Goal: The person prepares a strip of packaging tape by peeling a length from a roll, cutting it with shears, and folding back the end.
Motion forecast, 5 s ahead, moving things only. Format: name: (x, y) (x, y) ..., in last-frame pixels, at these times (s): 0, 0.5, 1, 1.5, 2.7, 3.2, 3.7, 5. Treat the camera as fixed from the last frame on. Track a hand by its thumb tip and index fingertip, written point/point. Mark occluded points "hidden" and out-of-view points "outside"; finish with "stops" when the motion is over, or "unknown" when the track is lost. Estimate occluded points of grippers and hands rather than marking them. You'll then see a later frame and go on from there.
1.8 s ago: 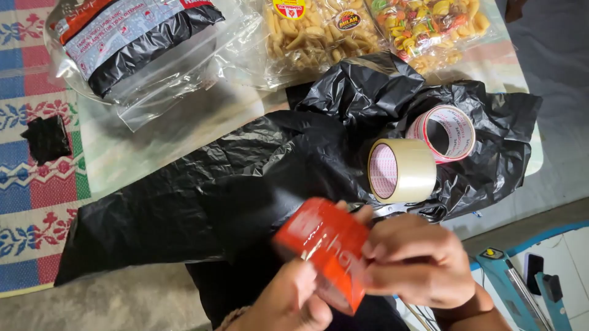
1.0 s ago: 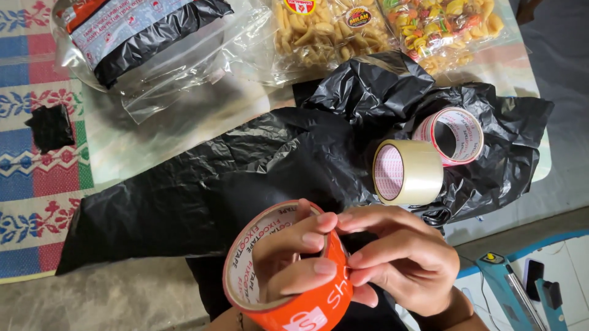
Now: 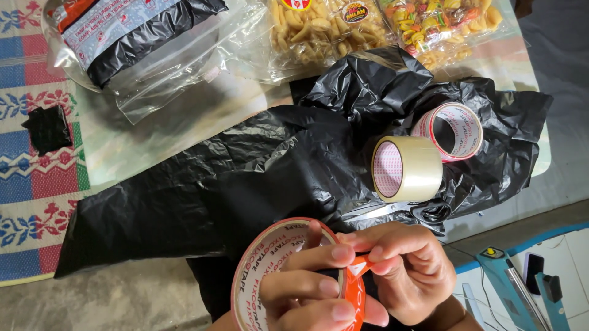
orange Shopee tape roll: (296, 278) (291, 278) (287, 272) (299, 272) (300, 273) (303, 274) (282, 267) (288, 273)
left hand: (385, 306)/(344, 307) (380, 315)/(331, 307) (373, 297)/(329, 292) (376, 287)/(362, 294) (361, 306)/(365, 299) (368, 307)/(370, 305) (323, 307)/(330, 289) (365, 312)/(337, 295)
right hand: (392, 260)/(380, 259) (389, 269)/(376, 266) (453, 311)/(365, 264) (369, 276)/(351, 250) (375, 269)/(355, 259) (372, 274)/(360, 264) (359, 309)/(349, 262) (377, 279)/(358, 298)

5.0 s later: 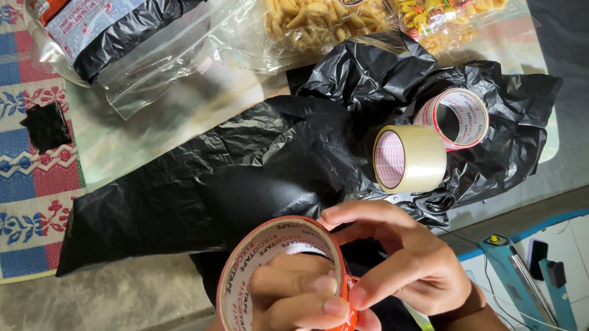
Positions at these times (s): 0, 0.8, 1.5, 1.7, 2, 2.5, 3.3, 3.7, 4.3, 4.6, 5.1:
left hand: (366, 315)/(336, 304) (378, 303)/(354, 301) (354, 310)/(360, 308) (355, 306)/(356, 310) (352, 308)/(359, 303) (337, 314)/(346, 300) (353, 286)/(351, 297) (358, 288)/(349, 299) (349, 284)/(351, 303) (356, 299)/(355, 304) (351, 307)/(358, 307)
right hand: (378, 283)/(358, 304) (364, 279)/(340, 258) (365, 272)/(348, 270) (370, 280)/(343, 265) (367, 273)/(347, 266) (376, 278)/(336, 238) (365, 264)/(352, 259) (363, 280)/(349, 256) (363, 265)/(351, 260) (364, 277)/(350, 254) (378, 275)/(363, 269)

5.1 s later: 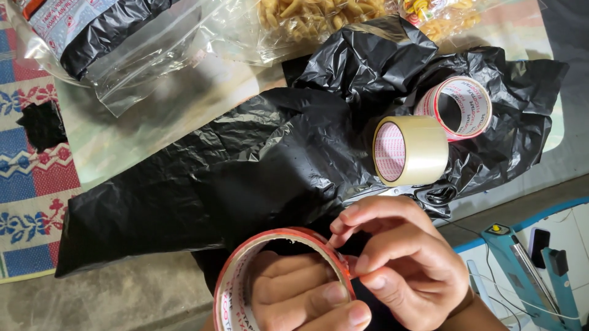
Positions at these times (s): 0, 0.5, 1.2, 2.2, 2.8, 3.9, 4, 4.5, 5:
orange Shopee tape roll: (283, 284) (283, 281) (286, 283) (275, 277) (276, 273) (286, 281) (286, 282) (288, 287) (292, 287)
left hand: (351, 305)/(357, 306) (348, 311)/(352, 298) (363, 270)/(360, 296) (334, 305)/(332, 306) (336, 300)/(324, 305) (350, 309)/(340, 312) (349, 306)/(344, 314) (346, 317)/(350, 316) (350, 316)/(316, 328)
right hand: (377, 275)/(362, 268) (359, 268)/(350, 257) (361, 261)/(353, 258) (352, 288)/(343, 259) (354, 276)/(344, 263) (363, 277)/(350, 267) (368, 274)/(351, 266) (361, 270)/(346, 273) (364, 263)/(353, 267)

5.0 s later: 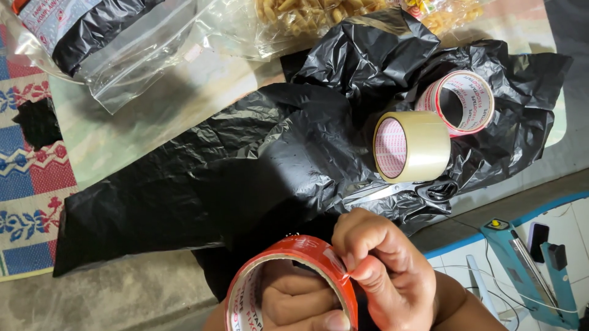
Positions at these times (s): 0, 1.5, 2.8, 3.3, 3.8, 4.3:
orange Shopee tape roll: (291, 287) (277, 277) (272, 283) (225, 283) (194, 236) (170, 211)
left hand: (350, 315)/(316, 327) (334, 313)/(329, 325) (302, 324)/outside (168, 322)/(205, 306) (112, 244)/(117, 210) (90, 247)/(136, 158)
right hand: (364, 263)/(353, 267) (385, 219)/(375, 232) (362, 232)/(365, 234) (364, 224)/(367, 234) (376, 212)/(377, 225) (387, 199)/(387, 213)

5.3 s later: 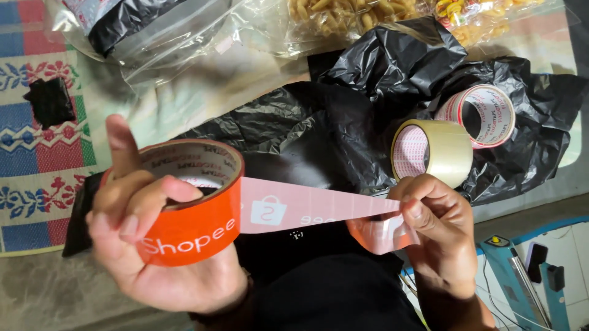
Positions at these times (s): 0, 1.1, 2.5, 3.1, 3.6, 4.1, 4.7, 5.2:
orange Shopee tape roll: (177, 202) (190, 245) (202, 252) (236, 192) (370, 182) (395, 159) (372, 153) (433, 201)
crumpled scrap of orange tape: hidden hidden hidden hidden hidden hidden (494, 235) (539, 182)
left hand: (105, 221)/(116, 126) (245, 292)/(104, 174) outside/(124, 180) (165, 211)/(225, 128) (347, 222)/(359, 206) (437, 187)/(452, 139) (464, 125)/(472, 145) (478, 120)/(491, 120)
right hand: (409, 202)/(407, 213) (428, 192)/(423, 203) (431, 190)/(429, 204) (489, 221)/(493, 232) (460, 256)/(526, 175) (554, 176)/(547, 176) (501, 234)/(504, 176) (536, 172)/(553, 177)

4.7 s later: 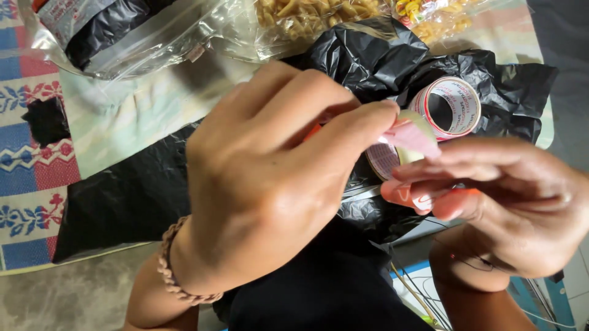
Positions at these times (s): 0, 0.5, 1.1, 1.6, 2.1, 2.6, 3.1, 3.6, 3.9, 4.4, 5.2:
orange Shopee tape roll: (315, 133) (356, 168) (379, 146) (385, 133) (377, 145) (374, 138) (370, 129) (365, 125) (349, 128) (341, 133) (343, 137)
crumpled scrap of orange tape: (410, 195) (483, 156) (445, 163) (441, 165) (438, 173) (441, 175) (443, 162) stops
left hand: (364, 92)/(382, 113) (386, 90)/(398, 90) (413, 89)/(419, 82) (407, 79)/(416, 79) (404, 75)/(415, 68) (401, 74)/(410, 71) (387, 80)/(397, 75) (372, 59)/(374, 51) (355, 54)/(356, 40) (322, 37)/(331, 32) (334, 45)/(339, 37)
right hand: (448, 206)/(447, 151) (493, 151)/(510, 154) (442, 155)/(458, 161) (444, 157)/(440, 155) (426, 194)/(430, 160) (450, 162)/(446, 155) (436, 203)/(419, 196) (404, 209)/(392, 193) (325, 155)/(372, 118) (330, 157)/(341, 125) (326, 163)/(358, 117)

